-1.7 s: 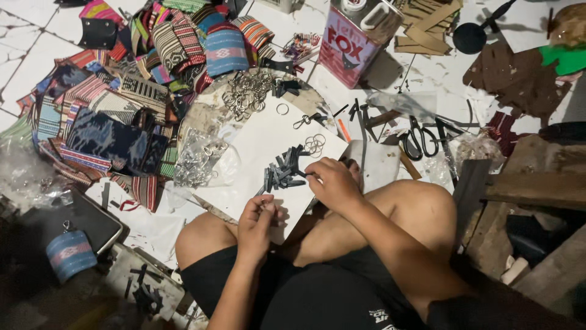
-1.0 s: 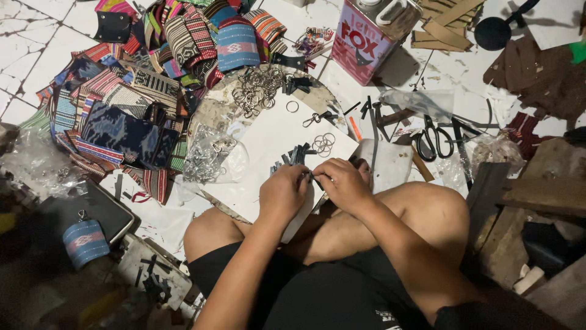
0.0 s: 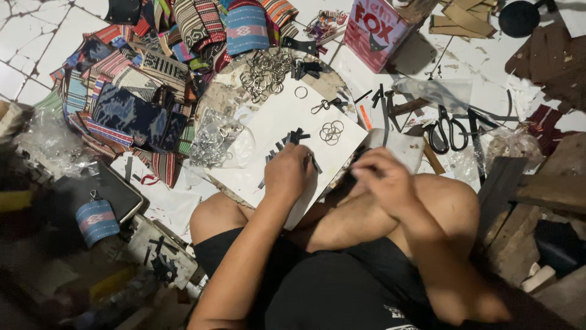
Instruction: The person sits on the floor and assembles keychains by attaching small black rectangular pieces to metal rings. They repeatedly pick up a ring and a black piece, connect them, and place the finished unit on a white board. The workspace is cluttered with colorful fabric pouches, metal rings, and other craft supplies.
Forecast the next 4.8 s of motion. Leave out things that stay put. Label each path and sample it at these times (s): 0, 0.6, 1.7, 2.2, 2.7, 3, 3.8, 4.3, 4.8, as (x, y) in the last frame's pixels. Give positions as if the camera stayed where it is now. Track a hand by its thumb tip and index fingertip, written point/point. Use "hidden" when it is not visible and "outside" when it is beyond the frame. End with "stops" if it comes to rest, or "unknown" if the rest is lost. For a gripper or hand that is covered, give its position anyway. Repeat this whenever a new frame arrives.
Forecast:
short black strip: hidden (353, 151) (311, 183) (306, 188) (304, 200) (306, 211) (301, 277) (300, 314) (297, 321)
metal swivel clasp: hidden hidden (308, 180) (302, 189) (294, 197) (294, 216) (293, 274) (292, 312) (289, 312)
left hand: (307, 161)/(307, 155) (293, 153)/(297, 142) (298, 178)/(304, 173) (299, 187)/(299, 181) (299, 199)/(296, 194) (303, 212)/(295, 209) (289, 271)/(286, 256) (287, 312)/(289, 293) (288, 320)/(287, 288)
right hand: (356, 170)/(355, 165) (358, 164)/(366, 150) (321, 187)/(321, 179) (315, 192)/(317, 181) (309, 204)/(309, 195) (306, 214)/(305, 204) (306, 290)/(309, 289) (308, 317)/(314, 316) (303, 326)/(309, 327)

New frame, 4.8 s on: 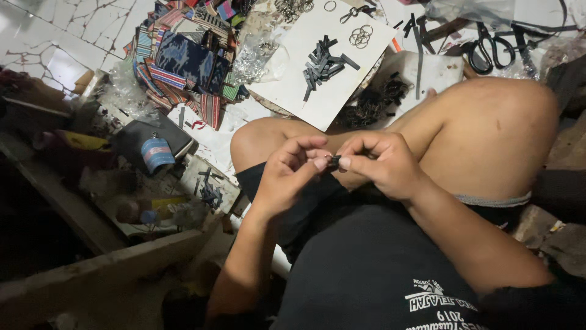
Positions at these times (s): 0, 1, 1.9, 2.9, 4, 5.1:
short black strip: (334, 162) (320, 62) (327, 73) (367, 35) (345, 43) (344, 51)
metal swivel clasp: (327, 159) (317, 82) (325, 90) (285, 102) (313, 89) (300, 99)
left hand: (325, 161)/(324, 139) (317, 82)/(316, 76) (318, 86)/(326, 84) (287, 101)/(289, 96) (315, 87)/(317, 84) (307, 97)/(304, 94)
right hand: (340, 162)/(346, 165) (337, 78)/(333, 65) (339, 85)/(338, 76) (379, 51)/(384, 37) (357, 54)/(361, 45) (353, 66)/(344, 53)

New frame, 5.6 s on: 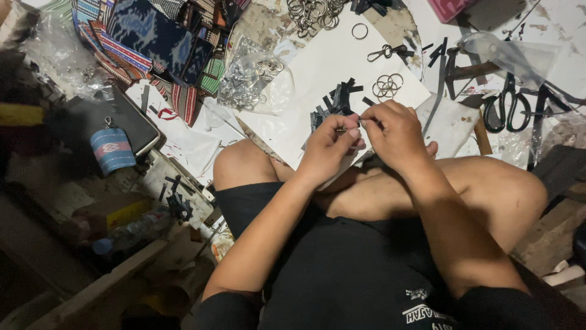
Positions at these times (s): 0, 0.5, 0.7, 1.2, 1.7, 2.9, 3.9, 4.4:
short black strip: (360, 120) (382, 130) (390, 125) (370, 145) (359, 161) (357, 172) stops
metal swivel clasp: (342, 131) (341, 129) (341, 131) (342, 141) (349, 156) (351, 169) (341, 172) (343, 172)
left hand: (356, 132)/(357, 127) (351, 131)/(352, 125) (351, 130)/(350, 125) (336, 136)/(344, 130) (340, 153)/(350, 147) (352, 175)/(351, 162) (339, 171)/(339, 157) (338, 169)/(342, 163)
right hand: (367, 122)/(363, 118) (384, 127)/(387, 120) (395, 129)/(399, 124) (373, 151)/(376, 139) (366, 166)/(364, 154) (358, 175)/(360, 163) (362, 184)/(366, 181) (364, 179)/(367, 182)

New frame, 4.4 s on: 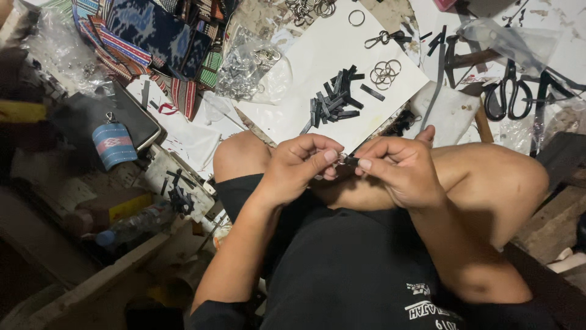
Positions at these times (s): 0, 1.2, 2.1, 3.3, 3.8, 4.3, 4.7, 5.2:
short black strip: (351, 160) (347, 159) (275, 142) (316, 133) (329, 141) (333, 146) (338, 155) (341, 158)
metal swivel clasp: (339, 158) (318, 160) (257, 154) (292, 147) (304, 156) (306, 158) (311, 169) (314, 171)
metal key ring: (356, 17) (356, 17) (356, 16) (335, 125) (333, 140) (331, 155) (330, 167) (332, 167)
left hand: (334, 154)/(338, 148) (339, 161)/(337, 149) (270, 150)/(268, 142) (310, 141)/(302, 132) (321, 150)/(313, 141) (326, 153)/(317, 146) (333, 163)/(324, 153) (334, 166)/(327, 154)
right hand: (359, 163)/(363, 166) (358, 159)/(360, 147) (368, 30)/(369, 33) (346, 132)/(348, 131) (326, 159)/(326, 163) (346, 158)/(348, 140) (344, 162)/(342, 149) (343, 163)/(345, 152)

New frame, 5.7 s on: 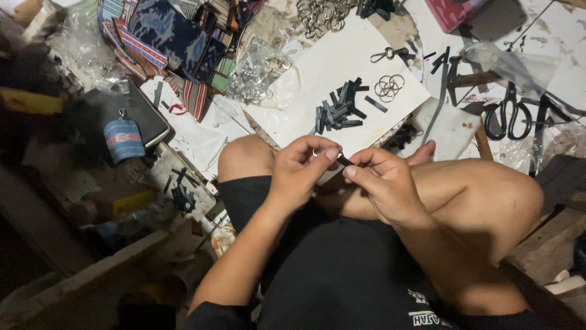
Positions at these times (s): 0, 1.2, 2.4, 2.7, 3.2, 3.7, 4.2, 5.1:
short black strip: (344, 161) (350, 159) (343, 161) (344, 159) (344, 156) (354, 154) (346, 159) (345, 167)
metal swivel clasp: (330, 154) (338, 148) (335, 141) (333, 143) (334, 140) (343, 142) (337, 140) (336, 154)
metal key ring: (336, 159) (344, 160) (344, 152) (344, 153) (343, 152) (354, 148) (345, 151) (342, 160)
left hand: (336, 153)/(333, 144) (327, 138)/(332, 121) (337, 150)/(335, 148) (338, 151)/(336, 149) (337, 149)/(336, 145) (318, 140)/(328, 139) (340, 144)/(343, 145) (334, 146)/(339, 154)
right hand: (347, 169)/(349, 162) (352, 168)/(351, 170) (345, 162)/(345, 163) (344, 164)/(344, 164) (349, 161)/(349, 157) (357, 157)/(356, 154) (347, 162)/(348, 161) (349, 174)/(349, 177)

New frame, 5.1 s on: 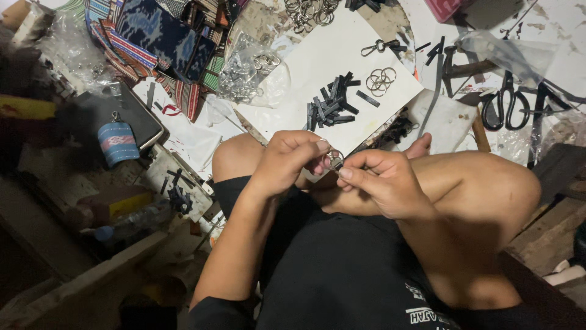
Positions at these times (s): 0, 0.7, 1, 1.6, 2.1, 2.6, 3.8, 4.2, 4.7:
short black strip: (337, 165) (327, 174) (329, 175) hidden hidden hidden hidden hidden hidden
metal swivel clasp: (328, 152) (311, 172) (314, 170) (389, 161) hidden hidden hidden hidden hidden
metal key ring: (334, 158) (319, 172) (322, 172) hidden hidden hidden hidden hidden hidden
left hand: (326, 144)/(331, 152) (327, 178)/(322, 168) (328, 176)/(324, 167) (293, 157)/(288, 147) (222, 121)/(211, 110) (236, 83)/(240, 81) (242, 180)/(236, 165) (212, 200)/(205, 190) (221, 64)/(219, 64)
right hand: (341, 171)/(341, 175) (331, 178)/(331, 175) (334, 179)/(332, 179) (396, 162)/(392, 156) (379, 142)/(377, 134) (397, 154)/(399, 148) (455, 198)/(462, 189) (491, 183)/(490, 177) (468, 161)/(475, 162)

